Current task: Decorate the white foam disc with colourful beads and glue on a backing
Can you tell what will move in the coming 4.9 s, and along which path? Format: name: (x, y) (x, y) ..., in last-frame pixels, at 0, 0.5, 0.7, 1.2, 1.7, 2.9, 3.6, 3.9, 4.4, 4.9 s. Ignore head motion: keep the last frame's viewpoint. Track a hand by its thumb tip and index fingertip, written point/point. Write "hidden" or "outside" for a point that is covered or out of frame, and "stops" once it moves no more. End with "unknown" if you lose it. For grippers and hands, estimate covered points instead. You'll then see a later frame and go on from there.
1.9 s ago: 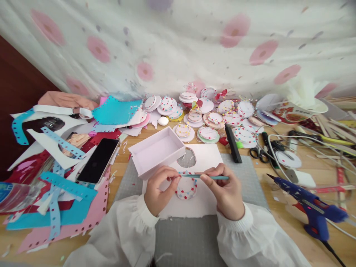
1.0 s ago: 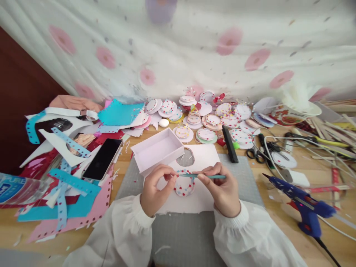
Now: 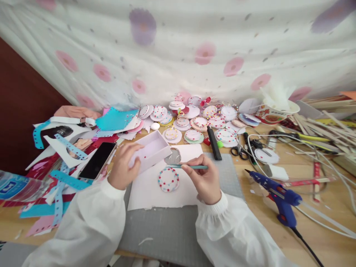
teal tweezers: (189, 167) (182, 176) (181, 178) (176, 180) (193, 163) (181, 172) (184, 168) (183, 168) (157, 152) (156, 150)
left hand: (143, 158)/(147, 148) (173, 188)/(170, 166) (172, 188)/(169, 166) (171, 188)/(169, 167) (168, 189)/(168, 166) (159, 178)/(161, 178) (117, 185)/(111, 195) (132, 161)/(126, 173) (135, 169)/(129, 179) (132, 167)/(126, 177)
right hand: (183, 165)/(191, 167) (176, 177)/(181, 178) (176, 180)/(180, 180) (173, 183)/(176, 182) (190, 161)/(199, 164) (178, 170)/(188, 172) (184, 165)/(192, 168) (182, 165)/(192, 167) (154, 153)/(157, 154) (154, 151)/(157, 152)

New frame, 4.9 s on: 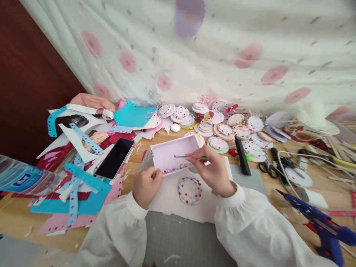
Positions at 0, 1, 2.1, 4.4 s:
teal tweezers: (192, 157) (224, 179) (221, 179) (185, 196)
pale pink bead box: (176, 155) (166, 146) stops
blue hot glue gun: (325, 225) (325, 225) (325, 225) (353, 229)
left hand: (156, 171)/(151, 181) (196, 177)/(198, 179) (195, 177)/(197, 183) (191, 181)/(188, 191)
right hand: (189, 158)/(194, 160) (221, 178)/(231, 182) (219, 178)/(228, 181) (317, 218)/(342, 238)

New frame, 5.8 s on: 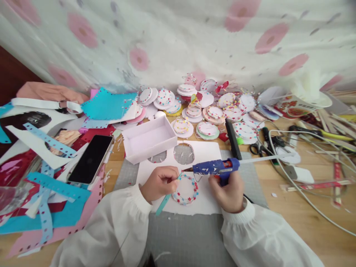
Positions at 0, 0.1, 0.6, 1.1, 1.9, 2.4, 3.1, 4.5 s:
teal tweezers: (167, 198) (167, 198) (168, 198) (169, 197) (166, 194) (180, 218) (234, 176) (213, 174)
blue hot glue gun: (219, 169) (219, 169) (219, 169) (224, 170) (316, 209) stops
left hand: (179, 183)/(167, 188) (179, 183)/(167, 188) (179, 183)/(167, 189) (178, 184)/(168, 191) (172, 176)/(169, 189) (186, 190)/(184, 208) (185, 169)/(188, 181) (184, 180)/(187, 182)
right hand: (212, 174)/(218, 175) (212, 175)/(218, 175) (213, 175)/(218, 173) (217, 172)/(225, 169) (291, 207)/(306, 216) (250, 249)/(262, 253) (223, 173)/(227, 176) (206, 175)/(207, 175)

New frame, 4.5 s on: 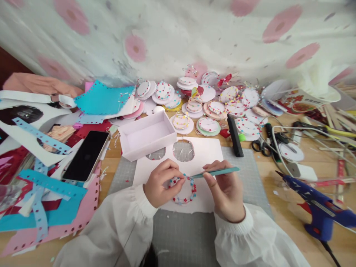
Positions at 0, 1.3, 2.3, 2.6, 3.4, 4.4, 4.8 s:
teal tweezers: (214, 173) (214, 177) (212, 180) (217, 176) (216, 170) (211, 185) (207, 182)
left hand: (184, 179)/(187, 181) (182, 177)/(183, 180) (182, 177)/(184, 180) (182, 177)/(184, 180) (182, 175)/(183, 173) (179, 174)/(184, 172) (173, 172)/(181, 171)
right hand: (206, 174)/(207, 174) (205, 178)/(208, 178) (203, 182)/(205, 181) (209, 177)/(212, 177) (214, 171)/(215, 170) (204, 190)/(209, 187) (201, 186)/(205, 187)

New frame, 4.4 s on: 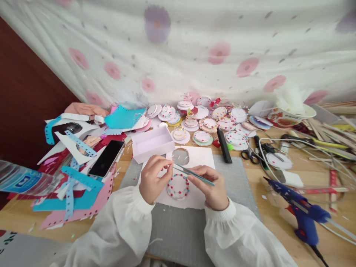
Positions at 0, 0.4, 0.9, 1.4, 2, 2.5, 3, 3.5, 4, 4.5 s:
teal tweezers: (194, 174) (191, 173) (197, 166) (203, 162) (200, 162) (202, 161) stops
left hand: (170, 166)/(174, 164) (167, 165)/(172, 163) (143, 152)/(148, 151) (97, 179)/(96, 188) (142, 169)/(145, 171) (160, 165)/(162, 171) (141, 163)/(135, 183) (140, 155)/(162, 158) (177, 194)/(178, 165) (163, 165)/(166, 165)
right hand: (187, 177)/(192, 177) (186, 176)/(190, 177) (201, 166)/(205, 175) (206, 162)/(207, 166) (202, 163)/(204, 165) (206, 162)/(208, 163) stops

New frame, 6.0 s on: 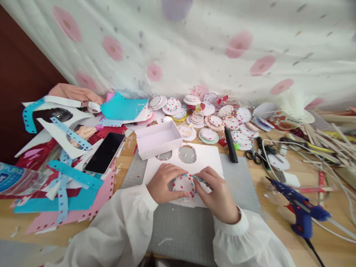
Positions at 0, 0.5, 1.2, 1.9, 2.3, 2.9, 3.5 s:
teal tweezers: (201, 181) (199, 182) (246, 163) (194, 146) (182, 149) (179, 148) (175, 149)
pale pink bead box: (159, 139) (159, 139) (159, 139) (160, 146) stops
left hand: (191, 201)/(189, 175) (191, 198)/(188, 174) (179, 182)/(177, 154) (173, 176)/(168, 160) stops
right hand: (196, 180)/(193, 179) (196, 182)/(190, 179) (245, 149)/(225, 153) (185, 147)/(187, 145) (176, 151)/(177, 151) (174, 149)/(175, 150) (171, 151)/(170, 152)

